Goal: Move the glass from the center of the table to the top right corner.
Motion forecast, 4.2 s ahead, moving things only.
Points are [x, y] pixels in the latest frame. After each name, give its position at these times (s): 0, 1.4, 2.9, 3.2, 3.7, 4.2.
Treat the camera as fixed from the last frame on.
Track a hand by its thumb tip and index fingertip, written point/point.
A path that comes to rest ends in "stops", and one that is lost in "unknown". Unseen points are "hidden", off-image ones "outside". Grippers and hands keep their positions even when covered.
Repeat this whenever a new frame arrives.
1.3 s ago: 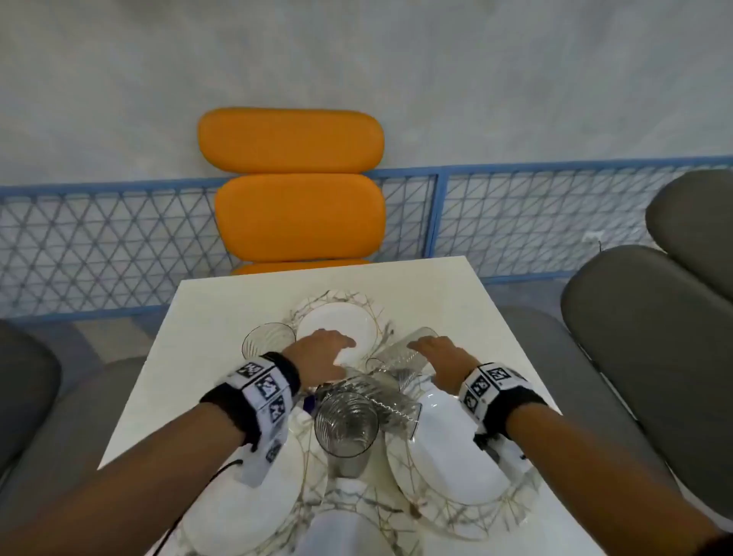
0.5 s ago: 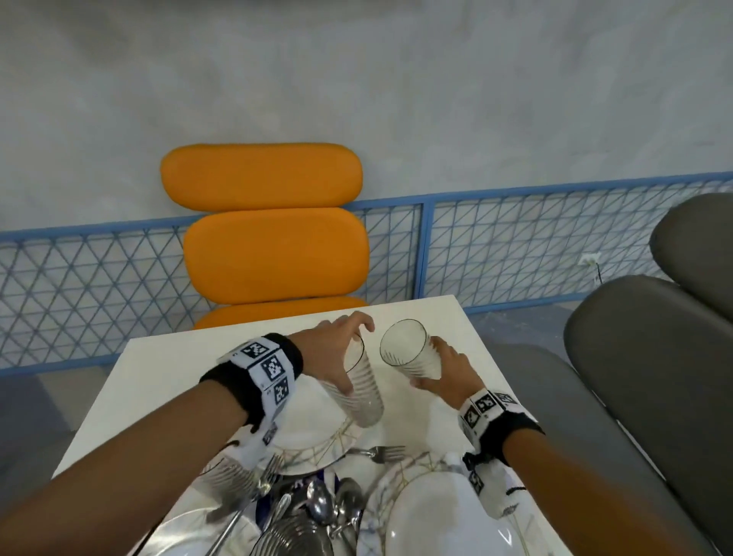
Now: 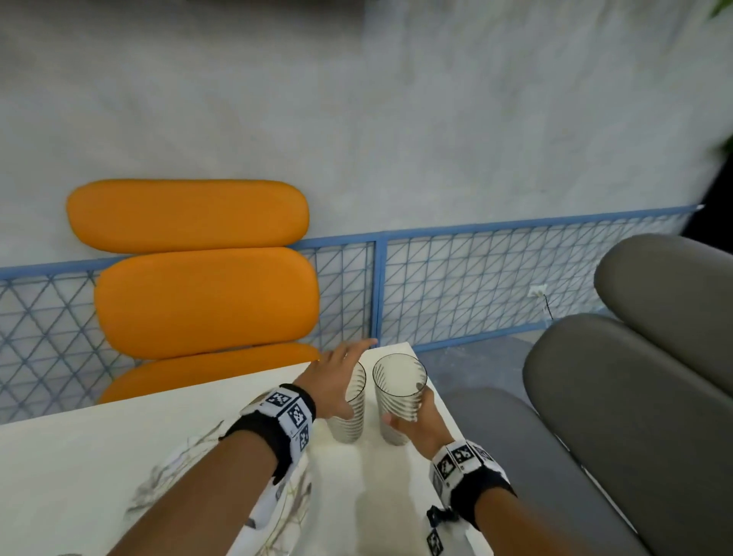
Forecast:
ribbed clear glass: [348, 404] [347, 348] stops
ribbed clear glass: [399, 394] [395, 343] stops
ribbed clear glass: hidden hidden [99, 545] [300, 439] [356, 403] [354, 393]
ribbed clear glass: hidden hidden [300, 549] [394, 428] [410, 397] [408, 389]
left hand: [350, 413]/[374, 338] [348, 374]/[308, 340] [152, 544]/[119, 457] [332, 448]/[289, 393] [375, 416]/[337, 383] [372, 404]/[328, 370]
right hand: [378, 418]/[403, 390] [397, 376]/[430, 352] outside/[316, 506] [381, 455]/[409, 399] [408, 419]/[422, 382] [405, 409]/[421, 374]

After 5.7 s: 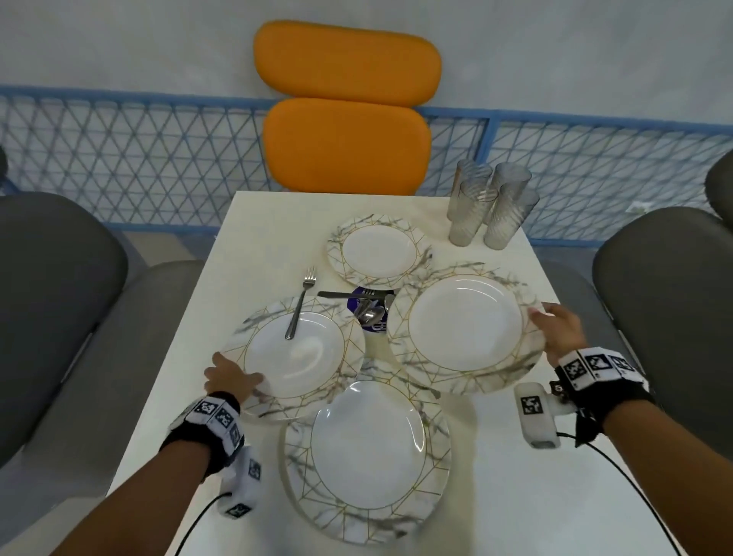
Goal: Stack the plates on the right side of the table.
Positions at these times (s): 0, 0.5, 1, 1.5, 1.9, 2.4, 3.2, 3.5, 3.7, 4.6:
white marbled plate: [293, 354] [270, 330] [296, 331] hidden hidden hidden hidden hidden hidden hidden
white marbled plate: [465, 324] [382, 329] [309, 311] [270, 313] [270, 312] hidden hidden hidden hidden hidden
white marbled plate: [368, 449] [368, 449] [368, 449] [382, 430] [404, 292] [311, 307] [275, 313] [284, 298] [275, 299] hidden
small white marbled plate: [378, 251] [378, 251] [378, 251] [378, 251] [378, 251] [378, 251] [371, 241] [348, 234] [343, 282] [514, 310]
left hand: [263, 378]/[218, 361] [232, 318]/[228, 311] [255, 299]/[232, 292] [214, 317]/[205, 300] [201, 295]/[196, 294] [254, 287]/[245, 276] [217, 290]/[202, 283] [220, 274]/[204, 278] [255, 266]/[245, 269] [462, 304]/[468, 302]
right hand: [529, 309]/[530, 306] [441, 317]/[440, 318] [371, 316]/[372, 306] [414, 370]/[414, 369] [458, 278]/[461, 272] [370, 270]/[377, 270] [375, 270]/[389, 271] [388, 254]/[393, 259] [395, 273]/[396, 280] [566, 321]/[573, 322]

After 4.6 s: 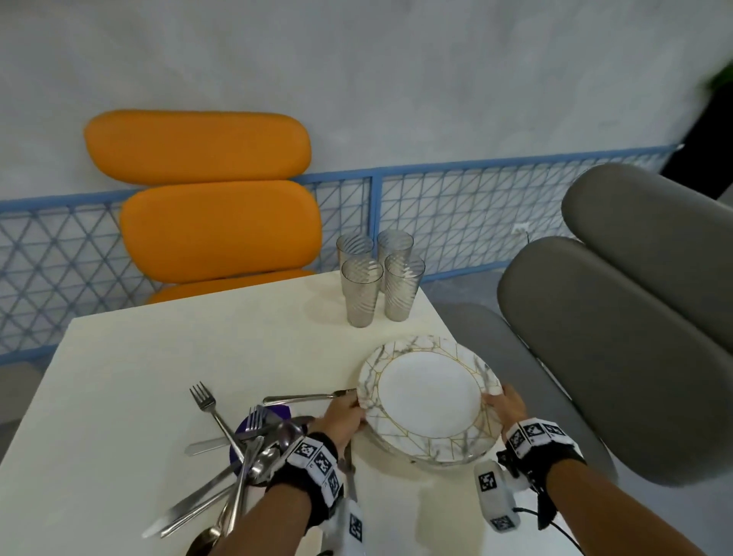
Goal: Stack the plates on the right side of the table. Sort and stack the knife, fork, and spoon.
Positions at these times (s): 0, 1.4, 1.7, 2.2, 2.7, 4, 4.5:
small white marbled plate: [429, 395] [412, 367] stops
left hand: [370, 412]/[377, 404] [299, 422]/[310, 412] [205, 448]/[223, 429] [207, 473]/[206, 463] [195, 502]/[183, 513] [215, 514]/[220, 518] [143, 470]/[163, 474]
right hand: [484, 395]/[492, 390] [455, 403]/[455, 384] [348, 480]/[361, 472] [343, 504]/[348, 518] [297, 495]/[303, 493] [215, 486]/[216, 503] [215, 433]/[208, 437]

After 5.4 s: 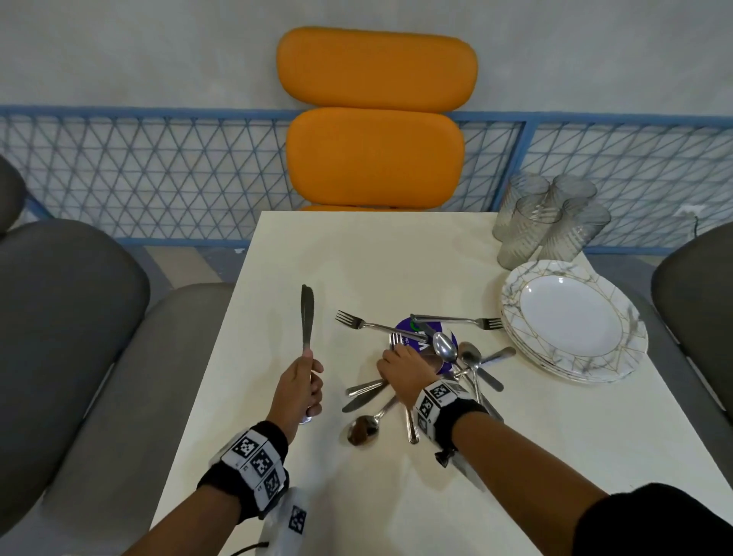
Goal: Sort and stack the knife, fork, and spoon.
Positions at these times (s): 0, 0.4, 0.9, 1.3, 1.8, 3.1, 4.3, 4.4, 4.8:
steel table knives: [307, 338] [307, 337] [305, 337] [311, 336] [339, 335] [356, 342] [389, 331] [386, 328] [402, 337]
steel table knife: [366, 397] [363, 400] [355, 361] [358, 336] [350, 324] hidden hidden hidden hidden
steel table knife: hidden hidden [374, 354] [374, 354] [374, 354] [374, 354] [370, 325] [373, 321] [384, 319]
left hand: [308, 348]/[319, 371] [310, 350]/[326, 359] [306, 345]/[317, 371] [315, 350]/[323, 373] [348, 326]/[373, 350] [355, 348]/[362, 367] [396, 342]/[410, 364] [390, 344]/[400, 359] [398, 341]/[413, 363]
right hand: [394, 375]/[382, 361] [394, 380]/[380, 363] [386, 356]/[383, 352] [397, 336]/[384, 332] [355, 333]/[348, 343] [488, 367]/[485, 376] [387, 388]/[388, 353] [377, 396]/[379, 363] [404, 338]/[396, 352]

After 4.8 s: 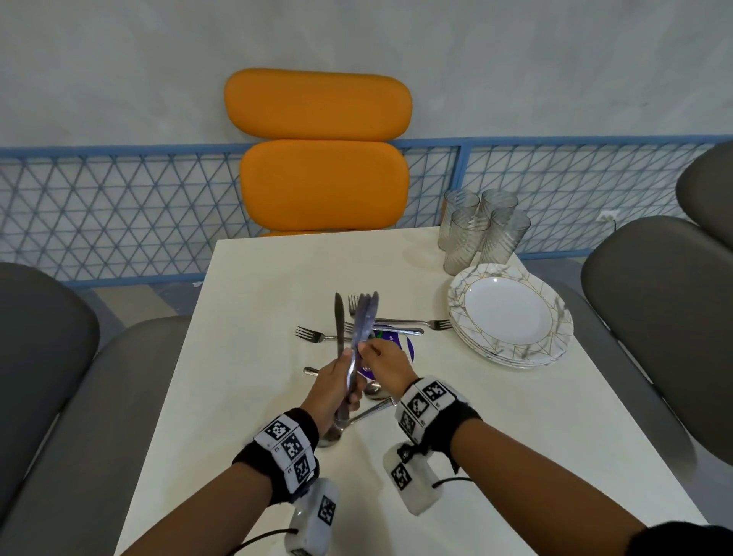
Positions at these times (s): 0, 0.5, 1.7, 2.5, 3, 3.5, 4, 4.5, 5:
steel table knives: [356, 342] [352, 336] [345, 328] [399, 323] [437, 334] [455, 355] [450, 346] [445, 344] [443, 344]
steel fork: [415, 323] [415, 323] [415, 323] [415, 323] [415, 323] [415, 327] [397, 331] [396, 336] [396, 337]
left hand: [353, 346]/[369, 366] [357, 351]/[359, 377] [355, 327]/[370, 341] [415, 333]/[426, 345] [434, 320]/[434, 349] [391, 333]/[405, 319] [364, 343]/[374, 330] [359, 352]/[369, 333] [358, 355]/[369, 333]
right hand: [359, 344]/[354, 358] [345, 340]/[340, 357] [354, 340]/[370, 339] [418, 373]/[414, 360] [453, 383]/[456, 391] [469, 392]/[472, 393] [465, 382]/[468, 381] [460, 377]/[463, 368] [461, 376]/[462, 365]

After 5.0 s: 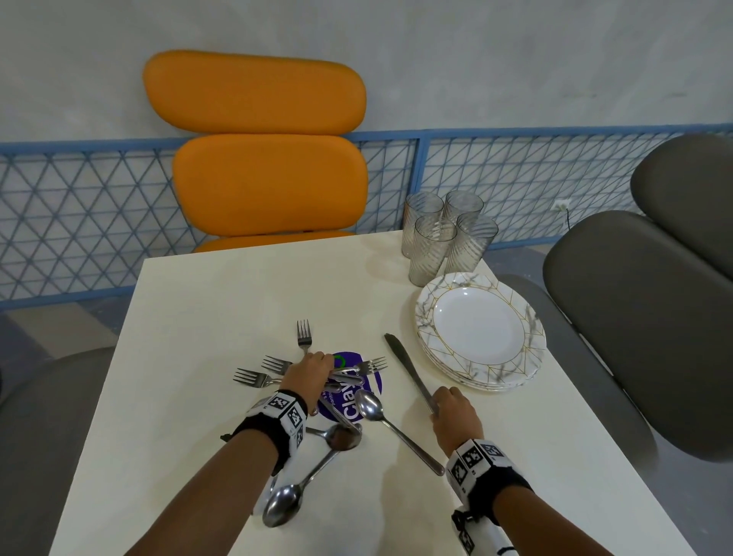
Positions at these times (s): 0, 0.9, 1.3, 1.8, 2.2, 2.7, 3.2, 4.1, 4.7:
steel table knives: [412, 374] [415, 391] stops
steel spoon: [396, 430] [366, 409] [277, 402] [214, 407] [263, 409] [268, 422] [227, 415] [240, 392] [239, 397]
steel spoon: [325, 434] [325, 434] [305, 436] [279, 438] [253, 419] hidden hidden hidden hidden
steel spoon: [307, 479] [307, 479] [307, 479] [307, 479] [307, 479] [307, 479] [303, 480] [250, 402] hidden
steel spoon: [334, 412] [334, 412] [334, 412] [334, 412] [334, 412] [334, 412] [334, 412] [310, 401] [298, 395]
left hand: [318, 391]/[329, 364] [326, 418]/[331, 414] [278, 441]/[291, 434] [201, 437]/[220, 434] [249, 429]/[265, 435] [257, 426]/[264, 442] [225, 433]/[231, 438] [234, 414]/[258, 407] [233, 417]/[245, 428]
right hand: [434, 407]/[434, 393] [361, 417]/[361, 426] [291, 415]/[288, 420] [316, 440]/[314, 436] [273, 431]/[265, 426] [291, 434]/[276, 430] [311, 488]/[294, 464] [246, 406]/[244, 408] [309, 405]/[320, 385]

